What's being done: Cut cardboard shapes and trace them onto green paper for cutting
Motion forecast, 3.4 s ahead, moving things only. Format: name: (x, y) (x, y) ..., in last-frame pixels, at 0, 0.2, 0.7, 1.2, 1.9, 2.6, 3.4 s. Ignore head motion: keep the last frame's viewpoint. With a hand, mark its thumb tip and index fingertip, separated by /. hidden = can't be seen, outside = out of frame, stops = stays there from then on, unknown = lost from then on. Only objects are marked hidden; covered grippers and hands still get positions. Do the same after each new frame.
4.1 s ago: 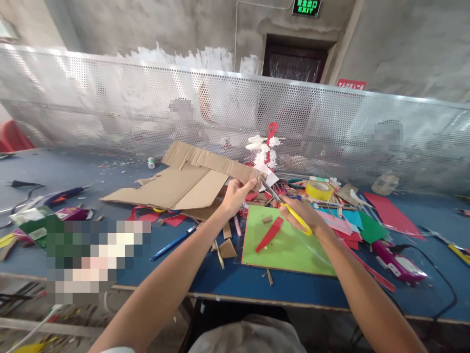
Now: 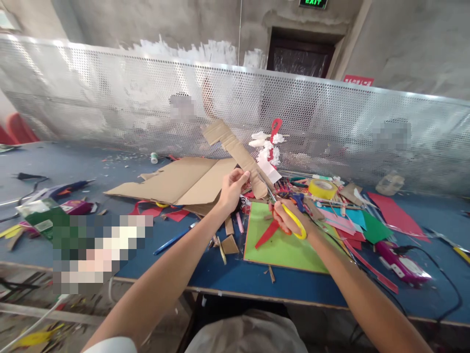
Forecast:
brown cardboard strip: (239, 155) (237, 156) (237, 156) (235, 158) (243, 159) (248, 166) (246, 166)
left hand: (252, 172)/(246, 180) (253, 173)/(247, 181) (254, 173)/(247, 182) (255, 173)/(252, 179) (261, 178)/(255, 182) (255, 174)/(254, 180) (253, 173)/(250, 182)
right hand: (273, 200)/(273, 213) (271, 201)/(274, 212) (271, 198)/(275, 213) (266, 202)/(274, 213) (269, 204)/(277, 197) (270, 202)/(277, 212) (269, 203)/(269, 186)

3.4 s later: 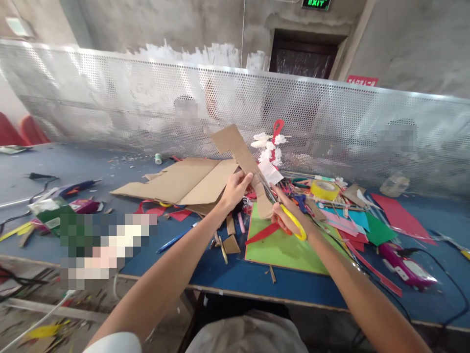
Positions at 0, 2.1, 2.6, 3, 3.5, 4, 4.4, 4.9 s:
brown cardboard strip: (248, 167) (252, 176) (255, 180) (257, 182) (258, 183) (263, 189) (260, 189) (257, 188)
left hand: (255, 174)/(252, 182) (250, 169)/(247, 174) (255, 172)/(253, 177) (256, 173)/(255, 176) (258, 174)/(255, 179) (262, 177)/(262, 180) (251, 170)/(257, 177) (251, 170)/(256, 176)
right hand: (271, 203)/(271, 187) (268, 203)/(266, 196) (269, 200)/(262, 197) (270, 198)/(262, 200) (268, 200)/(264, 194) (270, 200)/(269, 190) (269, 203)/(269, 192) (267, 205)/(267, 188)

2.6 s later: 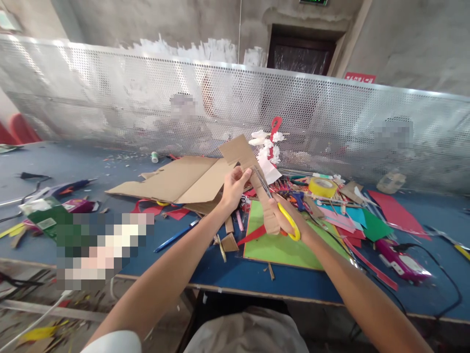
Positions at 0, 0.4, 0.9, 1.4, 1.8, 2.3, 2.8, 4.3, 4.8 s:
brown cardboard strip: (253, 177) (255, 180) (256, 181) (261, 187) (258, 187) stops
left hand: (253, 170)/(251, 175) (254, 171)/(253, 174) (256, 172)/(254, 177) (261, 175)/(260, 178) (249, 168)/(255, 175) (249, 168)/(254, 174) (251, 169)/(254, 177) (250, 169)/(255, 177) (245, 165)/(249, 172)
right hand: (267, 198)/(260, 195) (268, 196)/(260, 198) (266, 198)/(263, 192) (268, 197)/(268, 187) (267, 201)/(267, 190) (265, 203)/(265, 186) (266, 202)/(264, 190) stops

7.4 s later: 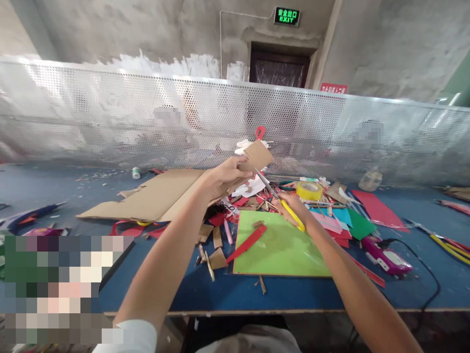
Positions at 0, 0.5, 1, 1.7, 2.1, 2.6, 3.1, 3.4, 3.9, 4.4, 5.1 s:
brown cardboard strip: (250, 162) (250, 163) (242, 158) (256, 186) (270, 186) (269, 179) (264, 181) (263, 180) (264, 181) (267, 180) (262, 174)
yellow and red handled scissors: (280, 200) (280, 202) (280, 205) (273, 230) stops
left hand: (253, 175)/(254, 167) (255, 175)/(255, 167) (249, 167)/(250, 158) (258, 197)/(264, 183) (265, 196)/(274, 175) (242, 176)/(241, 158) (233, 169)/(231, 165) (231, 163)/(231, 165) (233, 165)/(230, 164) (238, 167)/(233, 164) (240, 160)/(234, 163)
right hand: (272, 200)/(277, 207) (271, 199)/(279, 209) (268, 203)/(274, 210) (278, 194)/(278, 188) (287, 188)/(289, 184) (287, 191)/(290, 185) unknown

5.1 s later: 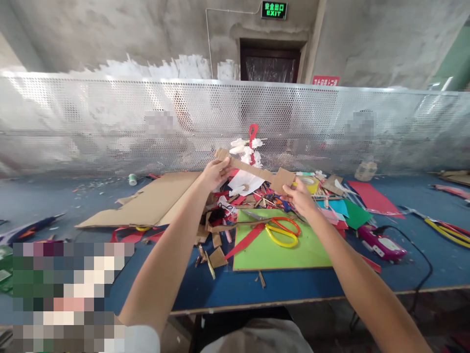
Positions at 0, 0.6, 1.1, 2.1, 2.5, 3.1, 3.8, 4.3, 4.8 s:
brown cardboard strip: (257, 172) (249, 171) (252, 174) (255, 173) (265, 173) (271, 166) (250, 171) (231, 169) (223, 170)
yellow and red handled scissors: (270, 225) (270, 225) (270, 225) (270, 225) (270, 225) (270, 225) (270, 225) (270, 225) (278, 210)
left hand: (233, 160)/(228, 162) (258, 179)/(257, 177) (260, 188)/(260, 187) (262, 187)/(260, 187) (261, 197)/(259, 190) (260, 188)/(260, 183) (261, 184)/(261, 186) (250, 168)/(246, 171) (240, 164)/(238, 167)
right hand: (281, 187)/(284, 178) (265, 200)/(264, 195) (267, 201)/(265, 194) (267, 197)/(264, 193) (273, 189)/(272, 188) (271, 195)/(272, 188) (274, 189)/(272, 184) (282, 239)/(285, 227) (281, 216)/(282, 207)

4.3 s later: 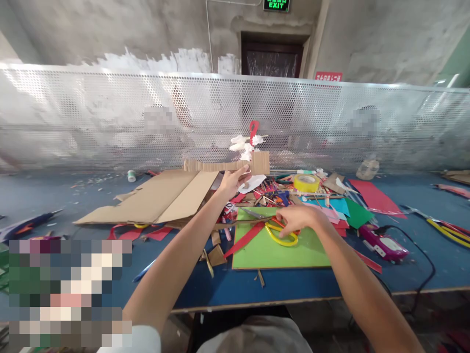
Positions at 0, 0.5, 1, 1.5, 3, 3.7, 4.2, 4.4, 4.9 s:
brown cardboard strip: (231, 166) (222, 167) (219, 168) (222, 166) (227, 167) (222, 165) (242, 165) (252, 166) (260, 168)
yellow and red handled scissors: (270, 224) (278, 208) (288, 195) (272, 195) (270, 192) (270, 205) (271, 220) stops
left hand: (250, 166)/(246, 168) (240, 161)/(238, 165) (235, 160)/(236, 163) (235, 159)/(237, 161) (242, 159)/(245, 161) (237, 158)/(238, 161) (256, 175)/(254, 176) (259, 180)/(258, 181) (261, 182)/(257, 186)
right hand: (282, 237)/(285, 226) (282, 214)/(283, 205) (292, 197)/(285, 188) (266, 198)/(267, 195) (263, 193)/(268, 199) (264, 209)/(269, 206) (276, 188)/(274, 185) (272, 193)/(274, 189) (269, 194)/(267, 191)

